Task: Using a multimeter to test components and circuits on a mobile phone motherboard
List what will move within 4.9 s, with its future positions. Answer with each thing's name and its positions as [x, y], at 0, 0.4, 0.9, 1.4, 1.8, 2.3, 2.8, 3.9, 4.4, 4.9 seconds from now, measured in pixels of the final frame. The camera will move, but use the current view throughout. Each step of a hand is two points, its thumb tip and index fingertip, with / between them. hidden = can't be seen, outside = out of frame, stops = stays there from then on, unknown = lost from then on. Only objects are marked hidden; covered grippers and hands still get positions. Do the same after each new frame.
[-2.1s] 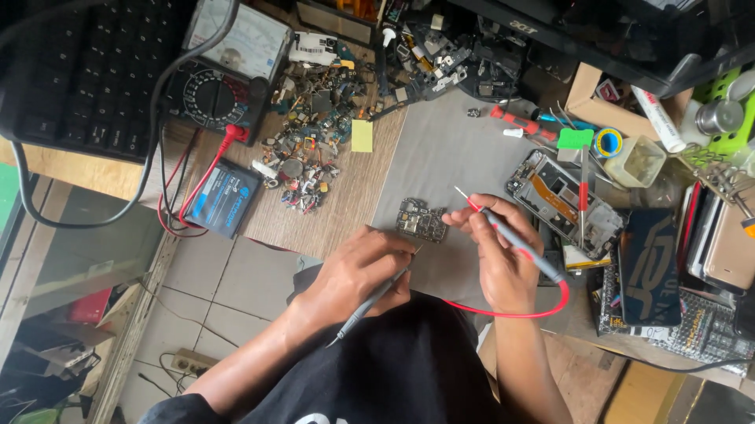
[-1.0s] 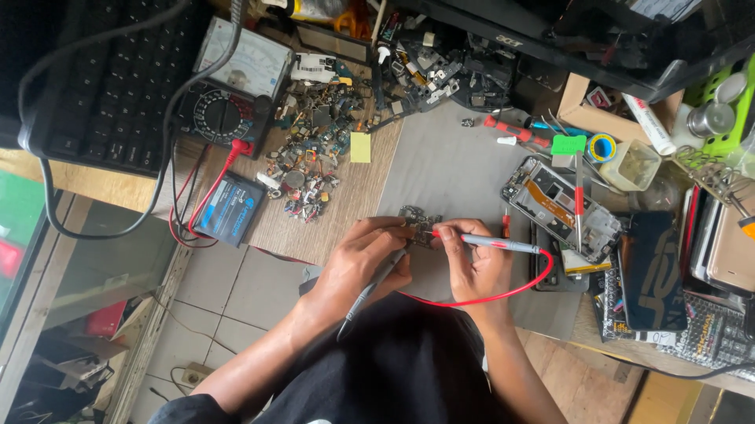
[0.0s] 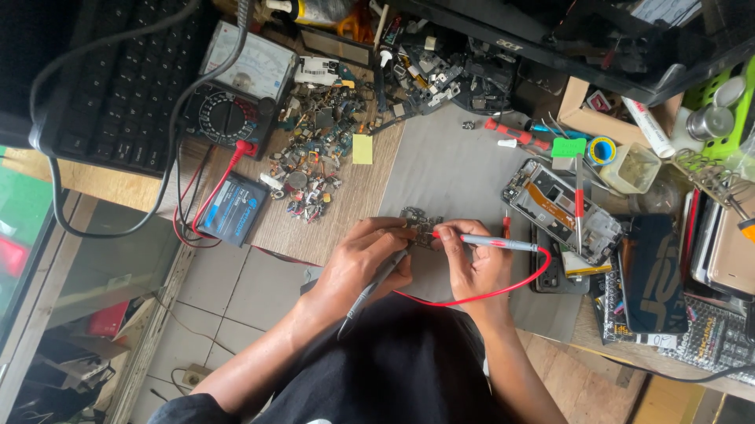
left hand: [414, 253]/[407, 252] [413, 254]/[407, 251] [412, 256]/[406, 250] [413, 256]/[406, 250] [403, 251]/[409, 244] [391, 260]/[403, 244] [394, 259]/[402, 242] [411, 256]/[405, 249] stops

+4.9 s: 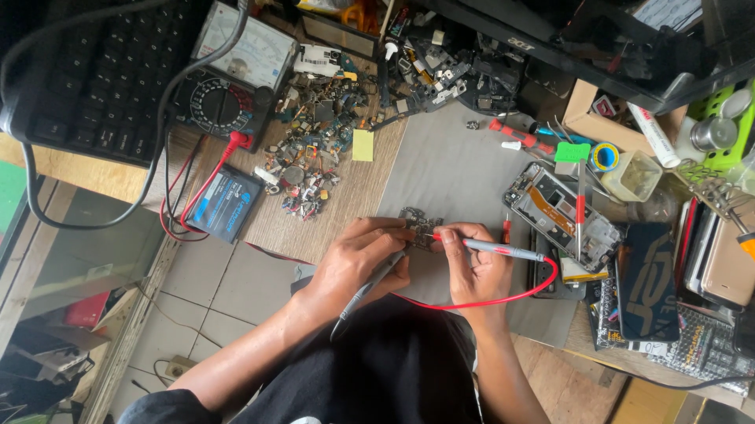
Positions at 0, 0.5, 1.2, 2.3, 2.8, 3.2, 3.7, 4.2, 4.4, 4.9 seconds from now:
left hand: [414, 255]/[406, 251] [413, 255]/[405, 251] [404, 257]/[406, 250] [398, 257]/[399, 254] stops

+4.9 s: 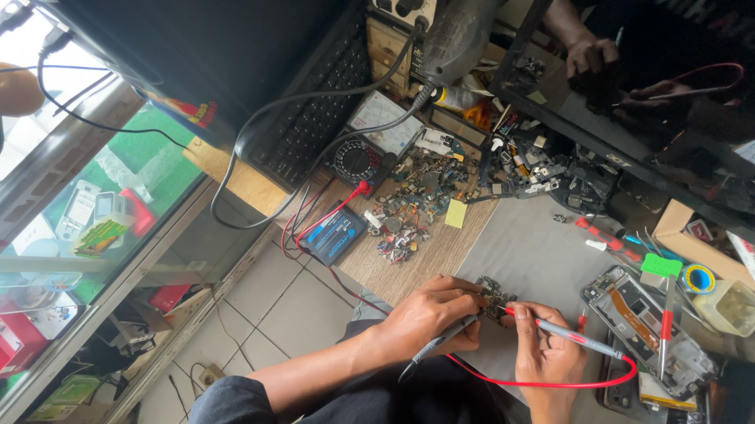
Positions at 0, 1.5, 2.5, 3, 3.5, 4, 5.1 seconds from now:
left hand: [471, 318]/[480, 311] [481, 316]/[483, 309] [475, 309]/[478, 305] [470, 312]/[464, 314] stops
right hand: [522, 309]/[514, 307] [526, 308]/[515, 307] [524, 311]/[516, 308] [530, 315]/[518, 313] stops

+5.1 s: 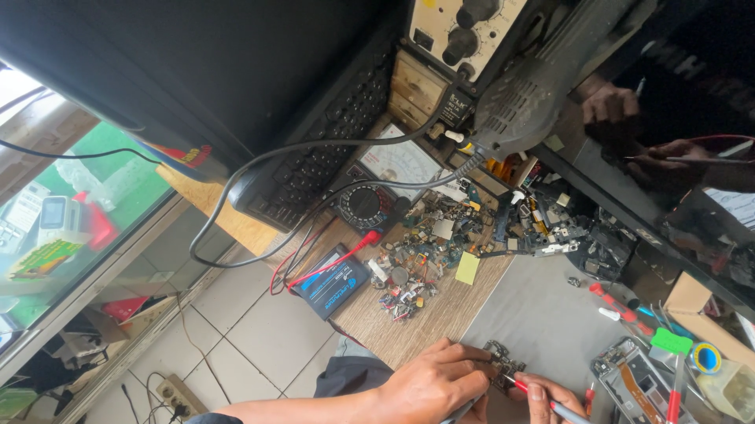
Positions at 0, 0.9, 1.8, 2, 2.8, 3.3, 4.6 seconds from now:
grey multimeter probe with red tip and red lead: [559, 409] [560, 409] [562, 411] [585, 421] [583, 417] [581, 416] [575, 417]
grey multimeter probe with black lead: [461, 411] [460, 412] [458, 413] outside [463, 417] stops
left hand: [490, 386]/[476, 387] [492, 388]/[478, 387] [488, 389]/[476, 388] [495, 401]/[485, 398] [505, 393]/[505, 388] [507, 393]/[504, 389] [502, 386]/[503, 384]

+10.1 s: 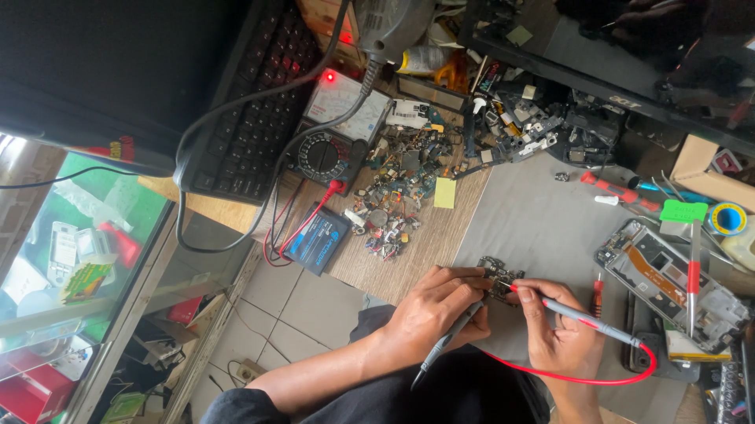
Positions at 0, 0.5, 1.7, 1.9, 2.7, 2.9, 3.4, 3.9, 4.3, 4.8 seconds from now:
grey multimeter probe with black lead: [447, 337] [447, 336] [452, 336] [452, 336] [455, 339] [456, 339] [463, 343] stops
left hand: [481, 301]/[483, 297] [480, 301]/[483, 298] [491, 305]/[491, 302] [491, 304]/[491, 300] [495, 304]/[493, 302] [496, 305]/[492, 301] [503, 305]/[496, 301] stops

